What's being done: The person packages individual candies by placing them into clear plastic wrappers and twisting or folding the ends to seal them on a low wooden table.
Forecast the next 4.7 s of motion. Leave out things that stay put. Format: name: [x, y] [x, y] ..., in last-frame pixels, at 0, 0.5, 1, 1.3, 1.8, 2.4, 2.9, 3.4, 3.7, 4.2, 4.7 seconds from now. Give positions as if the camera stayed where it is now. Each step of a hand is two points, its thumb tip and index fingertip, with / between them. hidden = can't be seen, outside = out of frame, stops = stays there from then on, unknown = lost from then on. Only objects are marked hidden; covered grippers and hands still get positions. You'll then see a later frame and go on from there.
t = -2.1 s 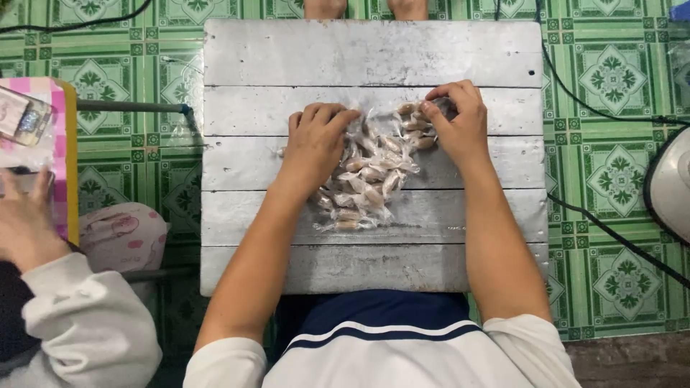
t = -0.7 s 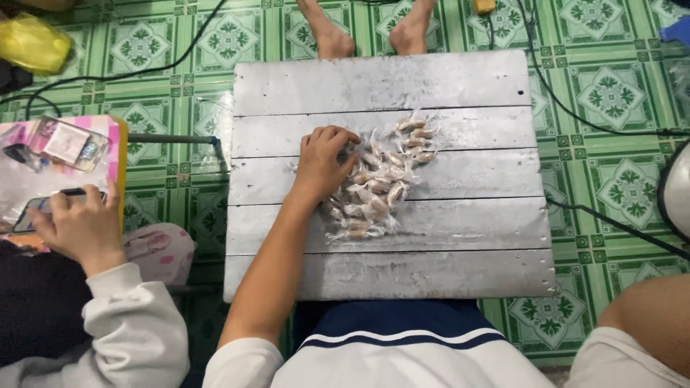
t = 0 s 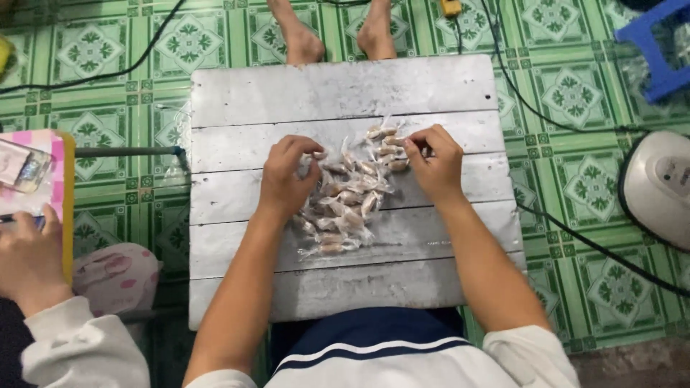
brown candy in clear wrapper: [318, 156] [358, 170] [354, 178] [349, 182] [345, 183] [365, 188] [353, 187] [347, 188] [356, 186] [349, 194] [343, 190]
left hand: [316, 162]/[324, 152] [360, 176]/[362, 163] [346, 169]/[343, 186] [342, 164]/[339, 198] [336, 164]/[334, 194] [370, 189]/[350, 202] [342, 168]/[337, 199] [341, 165]/[335, 197] [356, 186]/[343, 201] [342, 172]/[337, 203] [340, 172]/[332, 196]
right hand: [404, 139]/[410, 144] [364, 160]/[372, 172] [362, 178]/[366, 196] [351, 194]/[359, 188] [346, 191]/[356, 197] [372, 179]/[387, 194] [353, 194]/[364, 202] [347, 200]/[353, 197] [361, 184]/[368, 202] [350, 199]/[360, 208] [346, 196]/[353, 207]

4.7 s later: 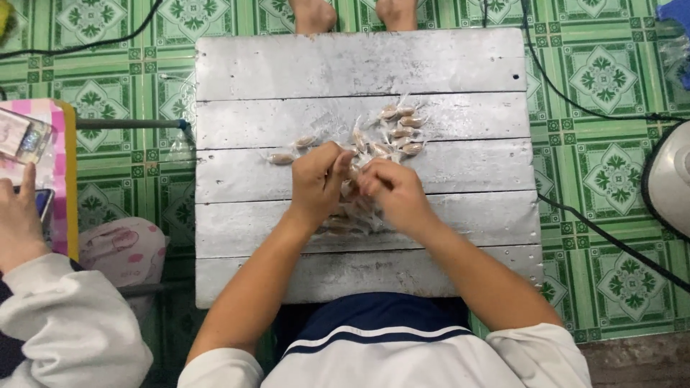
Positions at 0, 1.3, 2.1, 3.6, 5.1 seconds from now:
brown candy in clear wrapper: [355, 172] [365, 171] [430, 121] [432, 101] [432, 101]
left hand: [352, 153]/[342, 178] [363, 159]/[350, 180] [326, 157]/[329, 138] [358, 158]/[355, 159] [345, 148]/[343, 151]
right hand: [357, 179]/[364, 190] [372, 167]/[382, 186] [419, 121]/[433, 121] [373, 172]/[376, 190] [364, 181]/[370, 191]

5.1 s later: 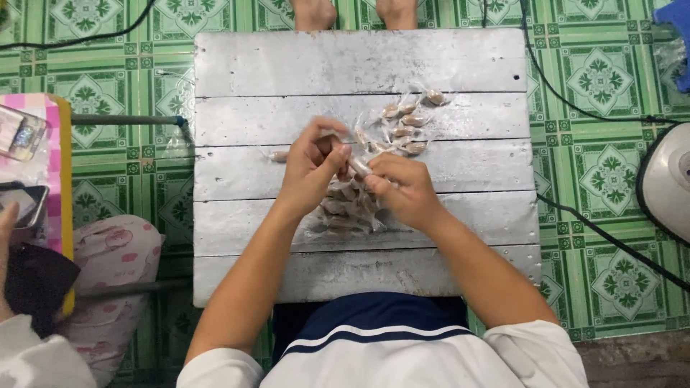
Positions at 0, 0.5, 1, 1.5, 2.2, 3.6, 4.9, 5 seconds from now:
left hand: [346, 144]/[344, 147] [358, 177]/[357, 169] [348, 149]/[339, 156] [350, 155]/[340, 159] [350, 161]/[341, 165] [350, 148]/[343, 159] stops
right hand: [364, 178]/[371, 188] [377, 176]/[389, 199] [356, 182]/[368, 184] [374, 174]/[386, 198] [368, 175]/[367, 192] [363, 175]/[374, 182] [367, 169]/[373, 174] [370, 168]/[373, 168]

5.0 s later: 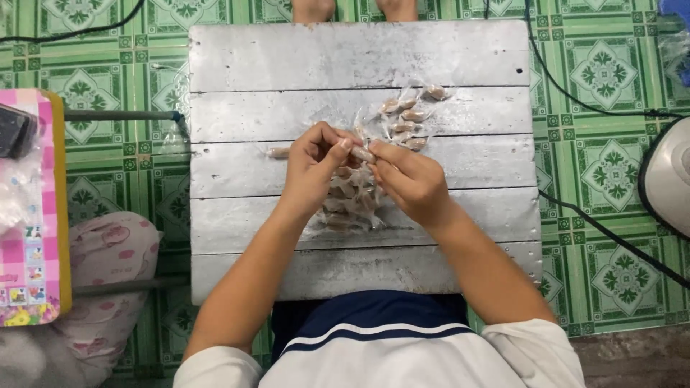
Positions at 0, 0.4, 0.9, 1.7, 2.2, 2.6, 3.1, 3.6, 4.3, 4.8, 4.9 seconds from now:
brown candy in clear wrapper: [362, 154] [366, 152] [412, 110] stops
brown candy in clear wrapper: hidden hidden [317, 129] [365, 159] [370, 158] [364, 153] [366, 159] [371, 159] [373, 153] [371, 146] [369, 151]
left hand: [348, 140]/[343, 153] [357, 148]/[351, 151] [315, 139]/[317, 116] [363, 164]/[370, 149] [363, 162]/[360, 147] [351, 143]/[352, 144] [346, 154]/[355, 150] [364, 159]/[365, 148] [362, 157]/[363, 145] [346, 142]/[359, 135] [360, 157]/[366, 132]
right hand: [370, 164]/[374, 164] [370, 160]/[367, 144] [408, 117]/[414, 104] [382, 154]/[378, 176] [384, 152]/[385, 180] [368, 163]/[372, 159] [374, 167]/[381, 185] [374, 170]/[383, 185] [381, 156]/[386, 147] [382, 158]/[392, 147] [379, 162]/[387, 151]

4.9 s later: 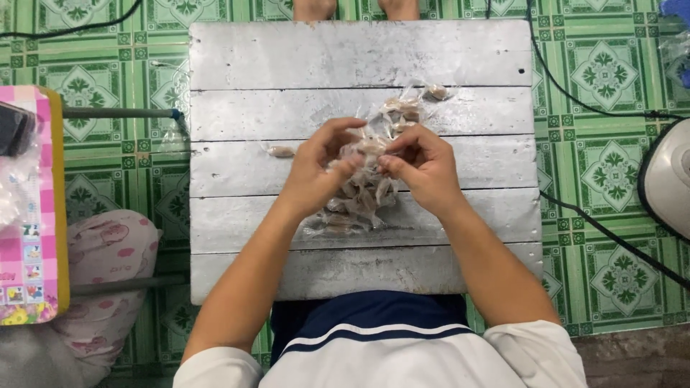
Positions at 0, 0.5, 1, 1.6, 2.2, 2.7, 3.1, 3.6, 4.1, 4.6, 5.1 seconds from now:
brown candy in clear wrapper: [371, 149] [381, 155] [374, 154] [373, 162] [372, 165] [366, 160] [366, 150] [355, 134] [375, 141] [365, 139] [360, 159]
left hand: [362, 154]/[368, 129] [363, 154]/[372, 145] [365, 152]/[372, 146] [364, 152]/[355, 156] [362, 154]/[355, 158] [356, 145]/[349, 166] [362, 146]/[346, 160] [346, 115]/[338, 146] [365, 129]/[356, 145] [354, 128]/[345, 147] [351, 130]/[340, 156]
right hand: [380, 159]/[389, 148] [396, 152]/[388, 141] [373, 160]/[378, 169] [375, 165]/[385, 179] [379, 162]/[387, 179] [371, 176]/[374, 162] [381, 144]/[375, 160] [368, 139]/[371, 133] [387, 130]/[384, 148] [396, 138]/[375, 135] [361, 165]/[369, 168]

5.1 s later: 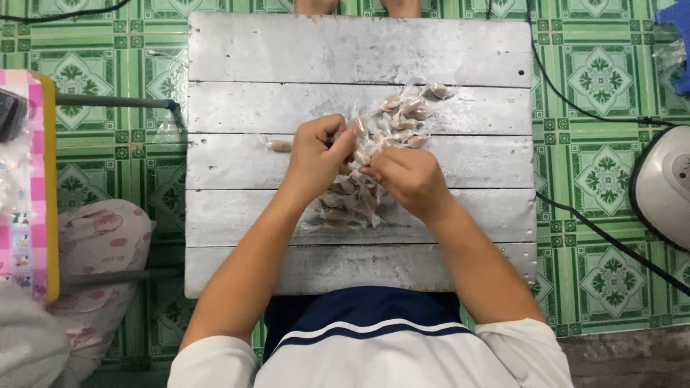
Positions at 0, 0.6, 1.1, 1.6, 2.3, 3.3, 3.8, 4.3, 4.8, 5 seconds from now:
brown candy in clear wrapper: [362, 157] [373, 149] [371, 161] [367, 152] [381, 170] [376, 162] [364, 165] [382, 157] [373, 165] [369, 162]
left hand: [354, 128]/[343, 153] [371, 140]/[352, 156] [380, 161]/[353, 168] [367, 131]/[348, 160] [382, 167]/[355, 184] [373, 154]/[355, 170] [361, 141]/[339, 160] [372, 162]/[373, 133] [373, 164]/[358, 167] [367, 148]/[338, 183]
right hand: [364, 163]/[371, 167] [364, 161]/[374, 155] [383, 149]/[382, 176] [370, 159]/[377, 154] [387, 152]/[389, 178] [396, 147]/[377, 173] [366, 174]/[376, 172] [390, 164]/[399, 186] [373, 183]/[379, 192] [365, 186]/[374, 182]

